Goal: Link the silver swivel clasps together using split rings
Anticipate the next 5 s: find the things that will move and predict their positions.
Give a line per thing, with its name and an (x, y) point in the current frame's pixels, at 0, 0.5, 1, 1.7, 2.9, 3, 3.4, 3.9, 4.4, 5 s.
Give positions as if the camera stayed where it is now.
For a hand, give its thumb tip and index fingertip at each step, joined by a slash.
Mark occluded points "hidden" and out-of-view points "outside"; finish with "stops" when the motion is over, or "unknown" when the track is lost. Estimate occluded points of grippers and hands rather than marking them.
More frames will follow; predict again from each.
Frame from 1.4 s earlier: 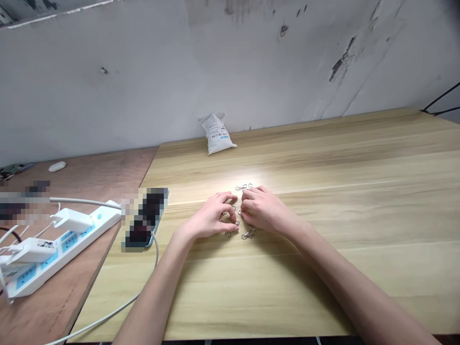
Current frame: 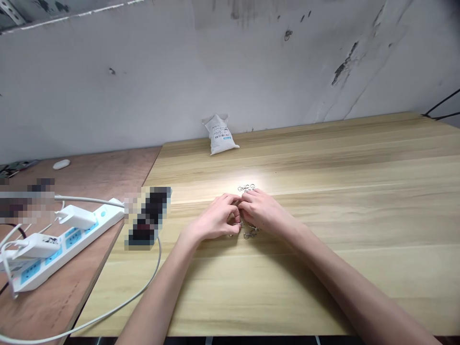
left hand: (238, 227)/(237, 227) (238, 226)/(236, 226) (237, 222)/(236, 224) (242, 219)/(235, 223) (240, 220)/(238, 222) (240, 220)/(238, 222) (241, 220)/(237, 224) (242, 219)/(236, 222) stops

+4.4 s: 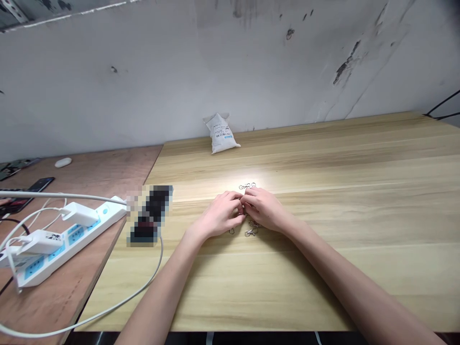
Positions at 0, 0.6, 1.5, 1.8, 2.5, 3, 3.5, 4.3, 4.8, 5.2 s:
silver swivel clasp: hidden hidden hidden hidden (240, 209) (241, 208) (241, 209) (240, 208) (229, 193) (231, 194)
left hand: (245, 215)/(240, 219) (245, 215)/(240, 218) (245, 215)/(239, 218) (245, 215)/(240, 218) (240, 210)/(239, 212) (238, 208)/(237, 209) (238, 207)/(237, 209) (237, 206)/(238, 208) (227, 194)/(226, 196) (229, 195)/(229, 197)
right hand: (247, 204)/(243, 211) (247, 204)/(243, 211) (246, 204)/(243, 211) (247, 204)/(243, 210) (245, 208)/(246, 212) (248, 208)/(245, 209) (255, 208)/(247, 208) (253, 206)/(246, 209) (246, 199)/(241, 197) (236, 204)/(236, 208)

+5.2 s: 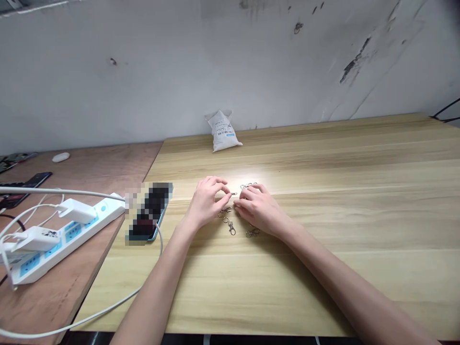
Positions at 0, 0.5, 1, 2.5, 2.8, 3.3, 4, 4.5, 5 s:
silver swivel clasp: (233, 194) (240, 188) (247, 186) (243, 188) (243, 188) (245, 188) (244, 190) stops
small split ring: (239, 205) (239, 205) (242, 201) (238, 189) (237, 192) (236, 191) (241, 194) stops
left hand: (230, 194)/(230, 196) (239, 191)/(239, 192) (243, 202)/(243, 199) (237, 191)/(241, 190) (236, 192)/(238, 193) (234, 192)/(237, 194) (240, 197)/(241, 198) (241, 194)/(242, 195) (243, 193)/(244, 193)
right hand: (238, 204)/(237, 208) (243, 192)/(237, 189) (250, 187)/(247, 189) (247, 192)/(237, 191) (248, 193)/(237, 188) (249, 189)/(244, 188) (249, 189)/(247, 191) (241, 196)/(242, 189) (243, 195)/(241, 192)

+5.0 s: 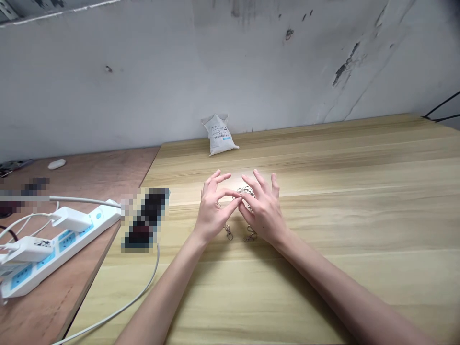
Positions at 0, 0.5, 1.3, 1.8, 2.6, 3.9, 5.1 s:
silver swivel clasp: (241, 197) (241, 197) (237, 199) (251, 196) stops
small split ring: hidden hidden hidden hidden (226, 207) (234, 200) (235, 203)
left hand: (239, 198)/(240, 198) (239, 198)/(240, 198) (234, 198)/(237, 200) (220, 206)/(218, 207) (227, 207)/(223, 210) (235, 201)/(237, 202) (235, 202)/(232, 205)
right hand: (239, 200)/(238, 197) (240, 199)/(235, 197) (240, 201)/(238, 204) (255, 192)/(252, 192) (261, 232)/(260, 235) (263, 228)/(262, 229) (259, 221)/(256, 223)

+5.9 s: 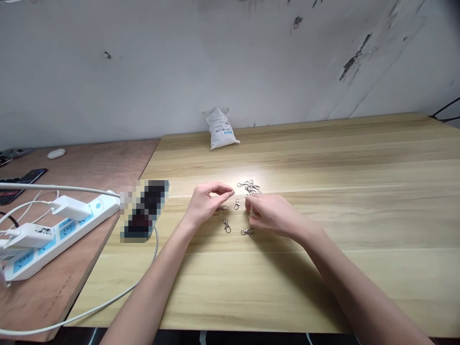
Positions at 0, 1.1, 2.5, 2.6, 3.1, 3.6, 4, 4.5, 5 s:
silver swivel clasp: (236, 204) (237, 210) (242, 196) (242, 193) (239, 194) (237, 195) (238, 196) (240, 197) (237, 190)
small split ring: (234, 193) (235, 202) (239, 198) (239, 197) (236, 197) (234, 198) (236, 197) (234, 196) (229, 190)
left hand: (233, 194)/(234, 192) (235, 202)/(236, 205) (238, 198)/(236, 201) (239, 199)/(234, 202) (238, 199)/(238, 199) (235, 199)/(234, 201) (235, 199)/(239, 198) (233, 197)/(235, 197) (226, 192)/(227, 194)
right hand: (256, 215)/(251, 213) (247, 213)/(245, 213) (246, 196)/(249, 205) (247, 193)/(247, 199) (243, 196)/(243, 198) (241, 197)/(239, 199) (241, 198)/(241, 202) (243, 197)/(242, 199) (243, 193)/(239, 194)

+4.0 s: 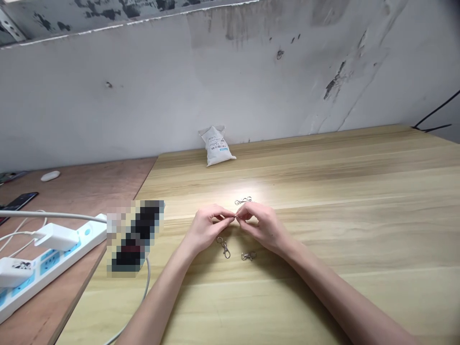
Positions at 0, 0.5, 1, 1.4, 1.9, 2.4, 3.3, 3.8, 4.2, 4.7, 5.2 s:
small split ring: (234, 217) (233, 216) (228, 209) (229, 213) (230, 214) stops
left hand: (234, 219)/(238, 218) (231, 217)/(233, 217) (224, 211)/(226, 213) (226, 212)/(227, 216) (227, 213)/(228, 217) (228, 214)/(228, 217) (229, 213)/(229, 218) (230, 213)/(232, 217) (229, 213)/(230, 218) (229, 213)/(229, 219) (233, 214)/(236, 219)
right hand: (240, 218)/(240, 223) (242, 217)/(241, 219) (242, 212)/(238, 214) (241, 211)/(237, 213) (240, 212)/(236, 213) (242, 212)/(238, 214) (242, 213)/(242, 218) stops

